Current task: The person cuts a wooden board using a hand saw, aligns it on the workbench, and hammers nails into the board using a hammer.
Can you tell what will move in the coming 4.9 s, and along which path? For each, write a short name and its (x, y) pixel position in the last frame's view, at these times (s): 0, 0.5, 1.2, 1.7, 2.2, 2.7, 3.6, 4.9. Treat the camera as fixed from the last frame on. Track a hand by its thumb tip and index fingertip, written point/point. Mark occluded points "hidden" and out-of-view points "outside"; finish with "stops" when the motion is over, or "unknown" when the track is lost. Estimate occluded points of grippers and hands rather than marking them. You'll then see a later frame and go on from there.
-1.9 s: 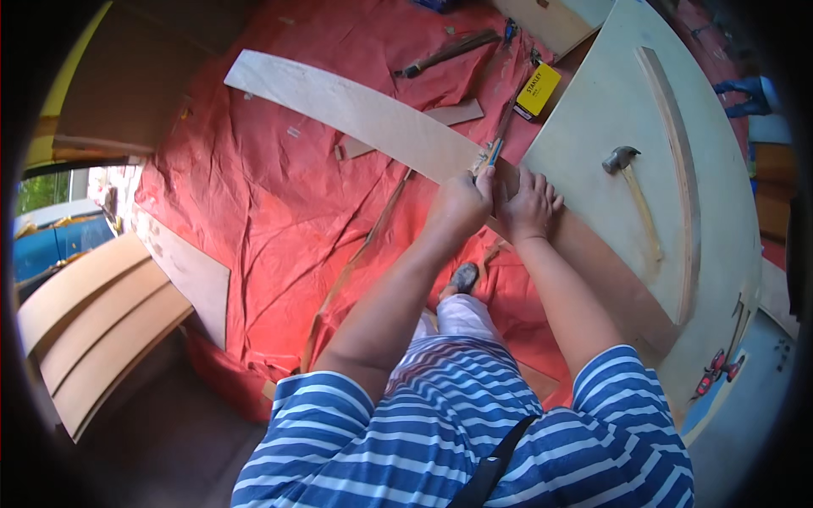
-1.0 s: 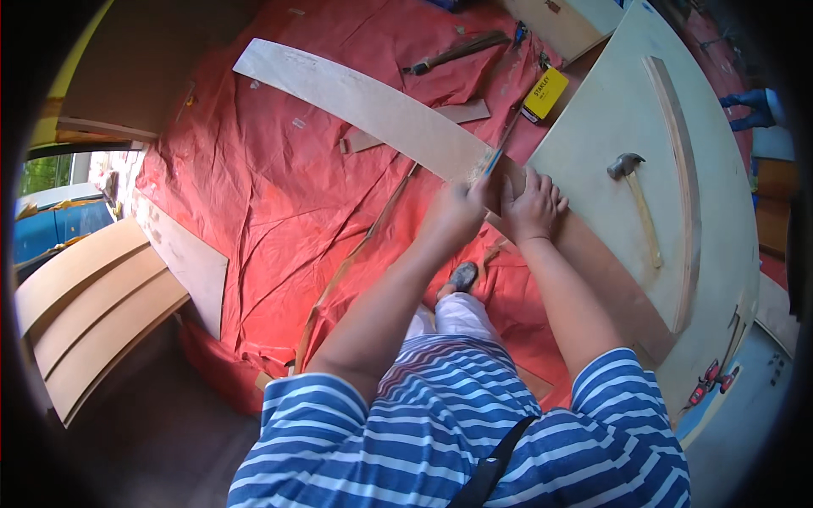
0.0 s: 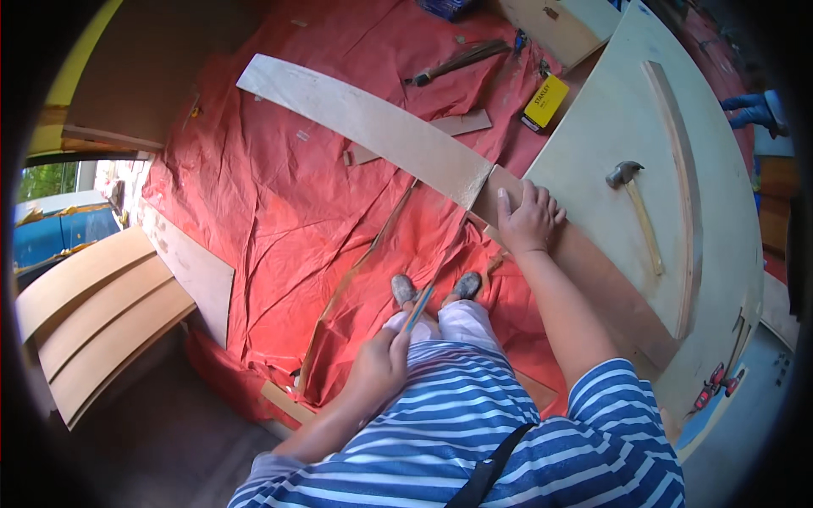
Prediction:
hand saw with blue-black handle: (432, 281) (447, 248) (457, 230) (459, 195) (466, 176) stops
left hand: (424, 301)/(419, 307) (428, 280)/(427, 286) (431, 277)/(423, 292) (440, 231)/(433, 242) (439, 218)/(432, 236) stops
right hand: (504, 193)/(526, 181) (501, 191)/(523, 179) (502, 192)/(523, 181) (485, 193)/(505, 183) (486, 188)/(511, 175) (471, 217)/(510, 169) unknown

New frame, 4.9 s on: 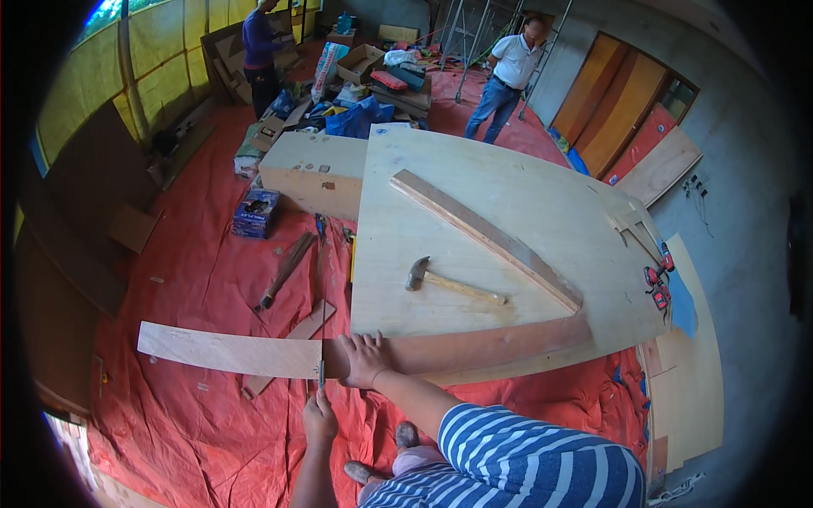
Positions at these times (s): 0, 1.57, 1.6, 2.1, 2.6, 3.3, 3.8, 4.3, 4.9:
hand saw with blue-black handle: (323, 356) (325, 354) (325, 354) (327, 388) (327, 372) (327, 385) (313, 357) (320, 341) (325, 418)
left hand: (319, 391)/(327, 403) (321, 391)/(327, 400) (322, 391)/(329, 400) (326, 426)/(332, 437) (324, 415)/(328, 427) (322, 419)/(331, 431) (314, 394)/(323, 406) (320, 382)/(326, 395) (318, 446)/(327, 451)

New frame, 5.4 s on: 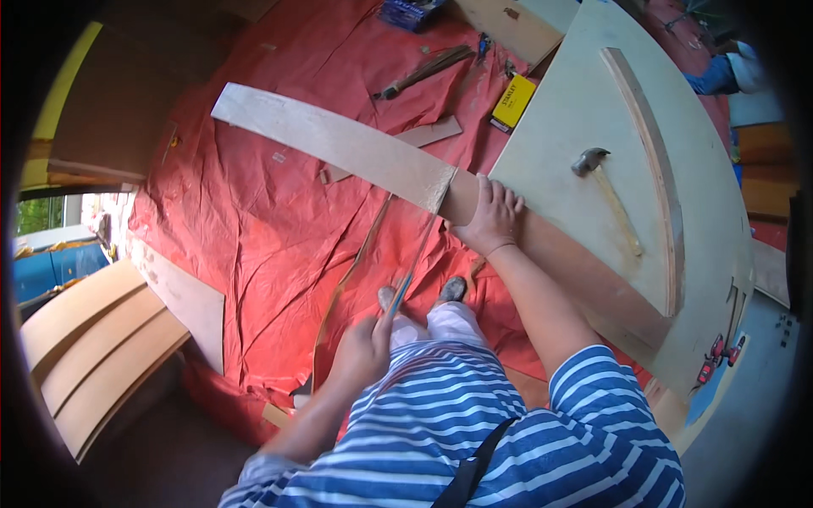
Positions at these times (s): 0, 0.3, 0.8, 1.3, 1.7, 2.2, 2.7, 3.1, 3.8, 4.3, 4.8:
hand saw with blue-black handle: (412, 271) (428, 239) (405, 276) (420, 237) (411, 262) (421, 209) (435, 168) (433, 171) (397, 292) (419, 219) (426, 184)
left hand: (392, 302)/(391, 315) (401, 283)/(404, 282) (393, 307)/(396, 311) (401, 262)/(398, 283) (395, 283)/(394, 300) (404, 248)/(401, 269) (418, 220)/(414, 243) (408, 224)/(405, 247) (379, 324)/(383, 330) (399, 264)/(400, 278) (402, 240)/(399, 258)

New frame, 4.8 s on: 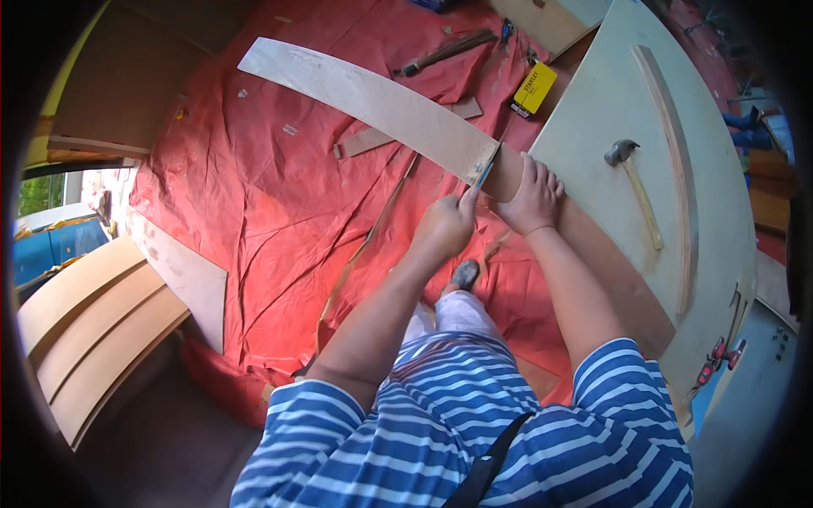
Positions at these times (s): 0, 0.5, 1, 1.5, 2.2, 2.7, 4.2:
hand saw with blue-black handle: (492, 160) (492, 174) (482, 205) (443, 263) (487, 168) (436, 213) (636, 91)
left hand: (463, 211)/(452, 231) (464, 218)/(452, 237) (451, 245)/(439, 261) (419, 296)/(417, 297) (458, 210)/(452, 228) (416, 230)/(413, 245) (615, 117)/(600, 102)
right hand: (498, 194)/(531, 152) (501, 198)/(536, 156) (505, 199)/(542, 159) (514, 202)/(548, 162) (505, 197)/(538, 156) (499, 197)/(536, 156) (740, 430)/(759, 378)

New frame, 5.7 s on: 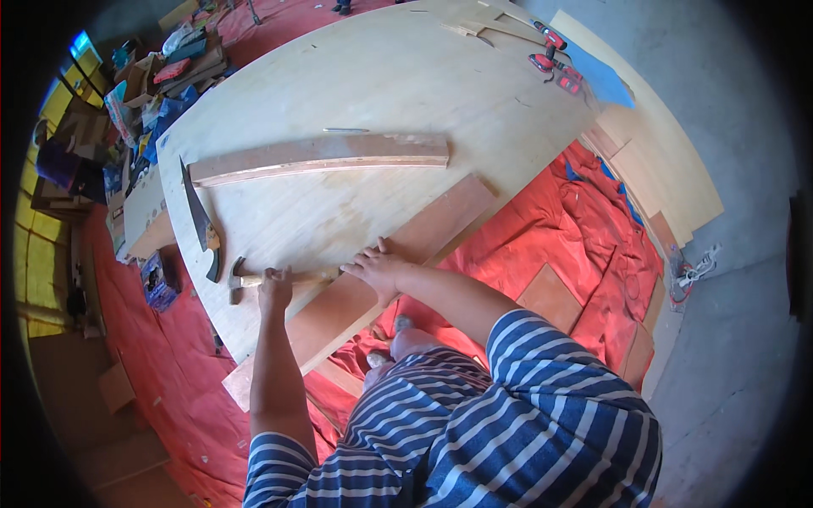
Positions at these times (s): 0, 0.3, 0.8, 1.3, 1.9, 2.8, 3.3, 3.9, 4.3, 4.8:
claw hammer with light wooden handle: (280, 278) (245, 296) (333, 310) (357, 342) (368, 402) (381, 445) (441, 446) (515, 423) (495, 459) (469, 484)
small metal nails: hidden hidden (523, 115) (520, 110) (467, 166) (293, 366) (258, 274) (257, 262) hidden hidden
left hand: (288, 269)/(276, 272) (257, 273)/(256, 278) (326, 309)/(317, 308) (357, 338)/(347, 343) (364, 392)/(359, 398) (382, 439)/(374, 443) (446, 443)/(445, 445) (516, 425)/(521, 421) (500, 460)/(504, 458) (477, 490)/(480, 492)
right hand: (385, 304)/(347, 264) (379, 307)/(342, 261) (514, 117)/(516, 120) (514, 113)/(517, 120) (525, 120)/(532, 119) (297, 364)/(295, 360) (262, 275)/(261, 270) (260, 265)/(251, 252) (332, 342)/(321, 329) (540, 357)/(540, 347)

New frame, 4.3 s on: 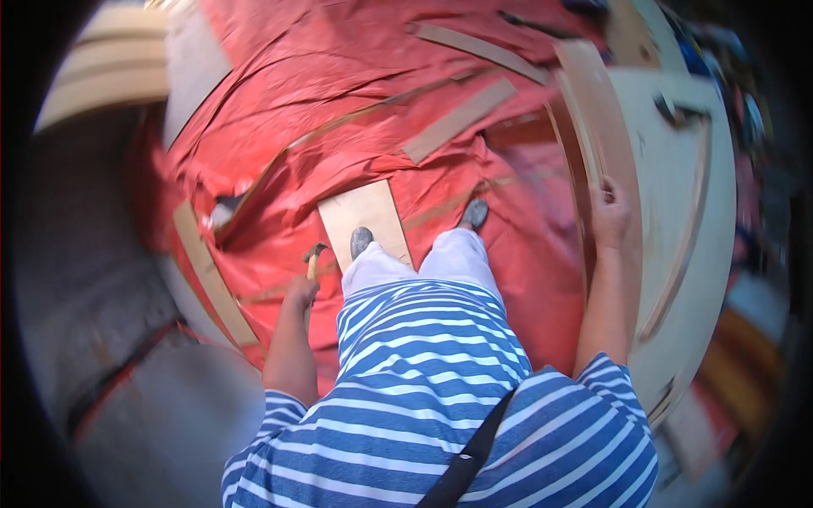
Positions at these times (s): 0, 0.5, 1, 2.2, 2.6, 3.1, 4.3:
claw hammer with light wooden handle: (310, 277) (276, 233) (361, 249) (372, 222) (370, 222) (373, 223) (326, 235)
small metal nails: hidden hidden hidden (441, 332) (465, 316) (463, 316) hidden
left hand: (314, 287)/(313, 291) (272, 245)/(266, 247) (354, 263)/(354, 256) (358, 232)/(357, 226) (363, 235)/(363, 229) (381, 237)/(381, 230) (323, 204)/(322, 201)
right hand: (593, 186)/(603, 180) (431, 359)/(437, 359) (421, 356)/(421, 357) (438, 330)/(436, 333) (464, 316)/(463, 317) (461, 316)/(458, 316) (473, 336)/(473, 335)

